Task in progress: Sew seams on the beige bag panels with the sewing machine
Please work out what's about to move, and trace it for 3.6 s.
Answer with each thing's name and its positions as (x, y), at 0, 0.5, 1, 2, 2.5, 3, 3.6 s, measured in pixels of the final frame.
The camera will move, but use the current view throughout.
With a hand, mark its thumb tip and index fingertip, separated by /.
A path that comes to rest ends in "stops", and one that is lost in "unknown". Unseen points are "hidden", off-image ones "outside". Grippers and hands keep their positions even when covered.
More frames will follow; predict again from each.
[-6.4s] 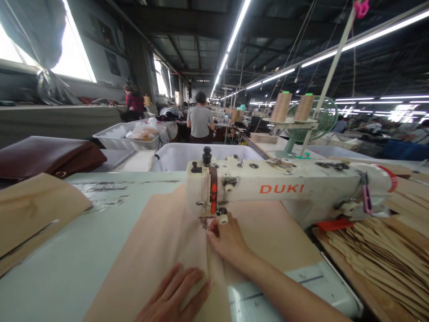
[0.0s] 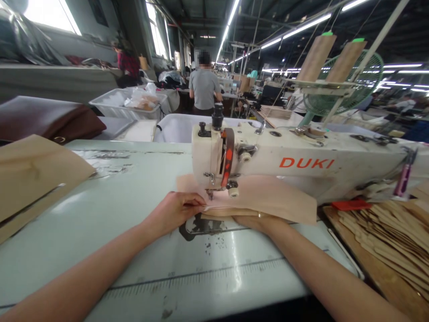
beige panel assembly with sewn zipper: (245, 199) (245, 198) (241, 201) (233, 194) (234, 194) (233, 196) (235, 192)
left hand: (206, 207)/(206, 209) (204, 214)/(208, 212) (204, 230)/(212, 213) (207, 231)/(215, 204) (208, 233)/(215, 204) (206, 235)/(216, 209) (203, 235)/(214, 206)

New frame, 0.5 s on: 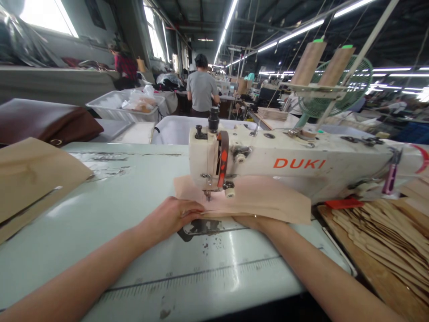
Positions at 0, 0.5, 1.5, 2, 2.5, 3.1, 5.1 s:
beige panel assembly with sewn zipper: (241, 199) (237, 201) (230, 195) (231, 195) (230, 197) (232, 193) (261, 273)
left hand: (201, 215)/(206, 214) (202, 231)/(210, 214) (205, 232)/(213, 205) (206, 234)/(213, 205) (204, 235)/(213, 210) (200, 235)/(212, 206) outside

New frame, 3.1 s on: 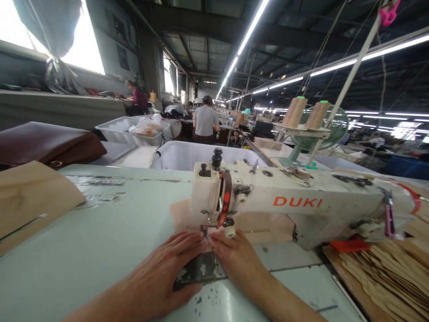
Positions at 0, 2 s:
beige panel assembly with sewn zipper: (231, 228) outside
left hand: (194, 284)/(209, 245) outside
right hand: (214, 250)/(206, 242) outside

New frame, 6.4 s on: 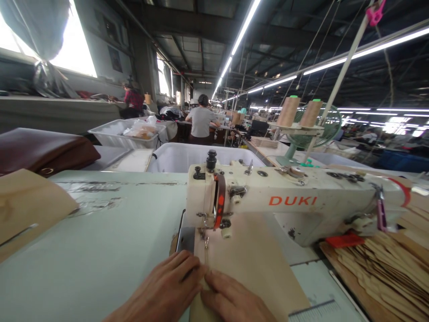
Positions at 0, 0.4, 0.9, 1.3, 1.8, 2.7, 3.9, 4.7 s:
beige panel assembly with sewn zipper: (241, 264) (241, 273) (243, 280) (244, 274) (246, 257) (237, 240) (226, 280) (237, 273)
left hand: (199, 280)/(210, 280) (195, 298)/(213, 282) (195, 317)/(217, 289) (194, 321)/(218, 291) outside/(220, 285) (194, 280)/(210, 245) unknown
right hand: (212, 298)/(202, 294) (208, 244)/(202, 243) (209, 243)/(212, 243) (210, 227)/(211, 227) (216, 266)/(204, 260) (216, 254)/(205, 239) (223, 235)/(225, 232) (207, 262)/(207, 236)

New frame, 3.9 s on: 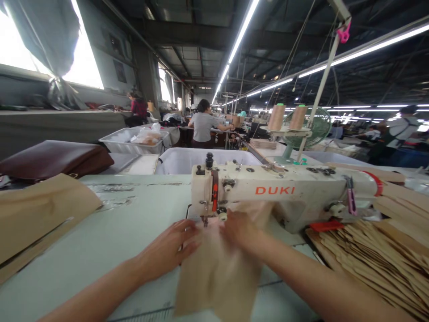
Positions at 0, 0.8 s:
beige panel assembly with sewn zipper: (225, 259) (233, 253)
right hand: (221, 224)/(223, 222) (209, 244)/(208, 226)

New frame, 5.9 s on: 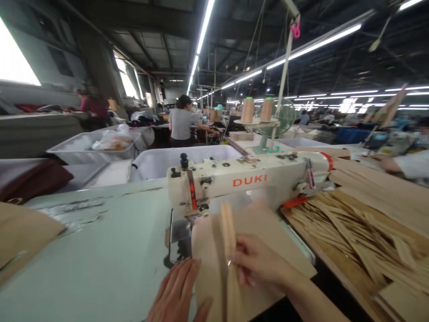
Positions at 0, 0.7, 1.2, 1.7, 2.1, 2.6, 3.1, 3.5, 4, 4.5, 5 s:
beige panel with slot opening: (23, 237) (23, 237) (23, 237) (23, 237) hidden (146, 288) (157, 293) (165, 299) (160, 307) (165, 303) (157, 316)
plain beige fabric panel: (248, 255) (253, 253) (250, 248) (235, 239) (240, 241) (255, 261) (261, 258) (262, 262) (261, 263) (257, 265) (254, 264)
beige zipper strip: (230, 264) (203, 269) (200, 272) (200, 270) (199, 274) (197, 283) (202, 285) (209, 285) (202, 287) (205, 280) (207, 294)
right hand: (229, 248)/(234, 255) (204, 253)/(199, 254) (201, 256)/(191, 247) (204, 258)/(192, 249) (202, 258)/(192, 248) (202, 265)/(193, 253) (204, 266)/(193, 256) (208, 271)/(197, 262) (208, 272)/(196, 261) (203, 274)/(195, 259) (207, 269)/(195, 260)

